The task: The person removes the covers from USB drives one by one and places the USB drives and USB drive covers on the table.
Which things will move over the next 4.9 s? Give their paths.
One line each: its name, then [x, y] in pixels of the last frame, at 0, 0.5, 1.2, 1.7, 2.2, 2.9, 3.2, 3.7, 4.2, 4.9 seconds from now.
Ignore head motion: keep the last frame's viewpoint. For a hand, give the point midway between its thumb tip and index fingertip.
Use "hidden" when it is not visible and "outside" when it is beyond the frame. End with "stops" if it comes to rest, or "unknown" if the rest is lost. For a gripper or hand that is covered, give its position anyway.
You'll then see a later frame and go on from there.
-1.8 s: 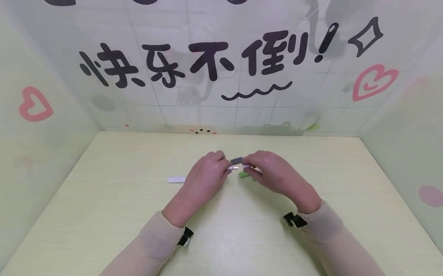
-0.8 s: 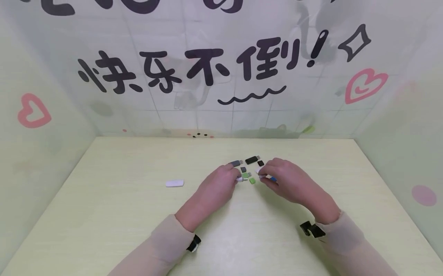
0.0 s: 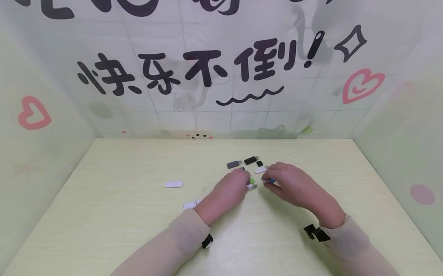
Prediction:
white USB drive cap: [266, 181] [267, 183] [267, 185] [268, 187] [266, 189] [261, 191] stops
left hand: [240, 186] [244, 187] [244, 189] [245, 189] [241, 186] [217, 181] [209, 180] [201, 180] [198, 178] [188, 173]
right hand: [259, 185] [260, 187] [260, 189] [261, 190] [260, 192] [256, 194] [255, 194] [255, 193] [255, 193] [254, 187]

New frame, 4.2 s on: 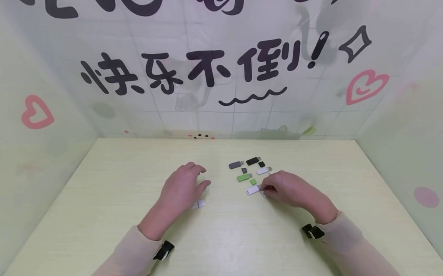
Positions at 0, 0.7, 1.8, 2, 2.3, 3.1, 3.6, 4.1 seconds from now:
white USB drive: hidden hidden [176, 184] [177, 184] [177, 184] [183, 180] [204, 171] [224, 169]
white USB drive cap: hidden hidden [183, 184] [182, 184] [183, 184] [188, 181] [209, 171] [230, 169]
left hand: [201, 178] [190, 174] [171, 184] [170, 186] [170, 186] [178, 182] [198, 174] [217, 170]
right hand: [257, 194] [256, 188] [241, 180] [241, 181] [242, 181] [242, 179] [237, 174] [229, 170]

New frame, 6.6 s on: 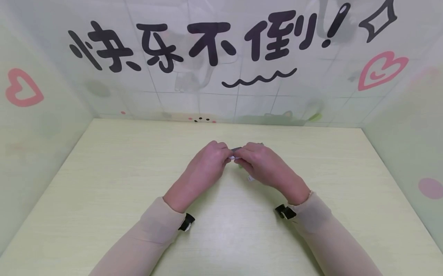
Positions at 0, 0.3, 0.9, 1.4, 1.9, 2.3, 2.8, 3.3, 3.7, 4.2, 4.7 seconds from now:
white USB drive: [230, 157] [231, 156] [225, 152] [219, 151] [221, 151] [223, 153] [223, 153] [224, 153] [224, 154] [221, 155] [220, 156]
white USB drive cap: [236, 158] [238, 156] [242, 154] [244, 155] [249, 157] [250, 160] [250, 162] [249, 163] [248, 163] [244, 160] [235, 159]
left hand: [226, 159] [224, 158] [220, 154] [214, 153] [215, 152] [217, 153] [216, 152] [216, 153] [215, 151] [211, 148] [202, 153]
right hand: [228, 160] [228, 159] [232, 158] [234, 158] [240, 161] [241, 162] [241, 164] [240, 166] [240, 166] [235, 164] [229, 161]

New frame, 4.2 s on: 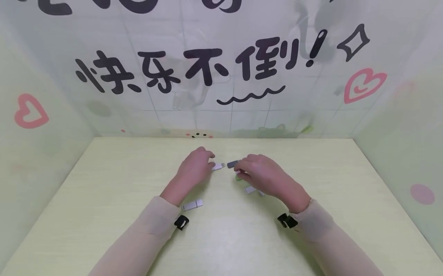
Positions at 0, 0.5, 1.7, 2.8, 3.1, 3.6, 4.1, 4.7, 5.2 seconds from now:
white USB drive cap: [239, 171] [231, 170] [224, 172] stops
white USB drive: [190, 205] [190, 205] [190, 205] [190, 205] [193, 204] [194, 205] [200, 192] [220, 171] [229, 167]
white USB drive cap: [199, 202] [199, 202] [199, 202] [199, 202] [200, 204] [200, 204] [206, 192] [226, 169] [235, 165]
left hand: [208, 160] [199, 166] [186, 178] [187, 200] [187, 205] [187, 209] [193, 194] [212, 171] [220, 165]
right hand: [231, 175] [225, 173] [218, 173] [223, 172] [228, 175] [235, 181] [234, 180] [227, 171] [224, 167]

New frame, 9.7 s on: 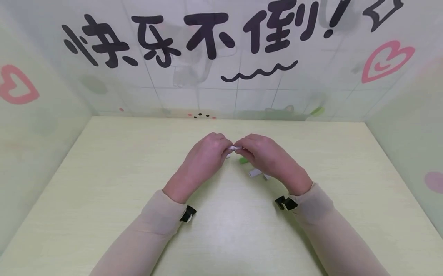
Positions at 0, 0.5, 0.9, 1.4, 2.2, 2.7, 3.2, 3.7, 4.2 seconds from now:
white USB drive: [231, 148] [231, 149] [228, 149] [228, 153] [228, 164] [229, 166] [229, 167] [227, 168] [225, 169]
white USB drive cap: [239, 148] [241, 148] [243, 148] [246, 150] [249, 164] [248, 168] [245, 170] [239, 171] [235, 173]
left hand: [226, 150] [224, 152] [222, 153] [219, 157] [220, 162] [220, 166] [220, 165] [217, 165] [207, 169]
right hand: [230, 152] [232, 151] [235, 152] [238, 155] [242, 167] [241, 171] [240, 175] [234, 175] [229, 176]

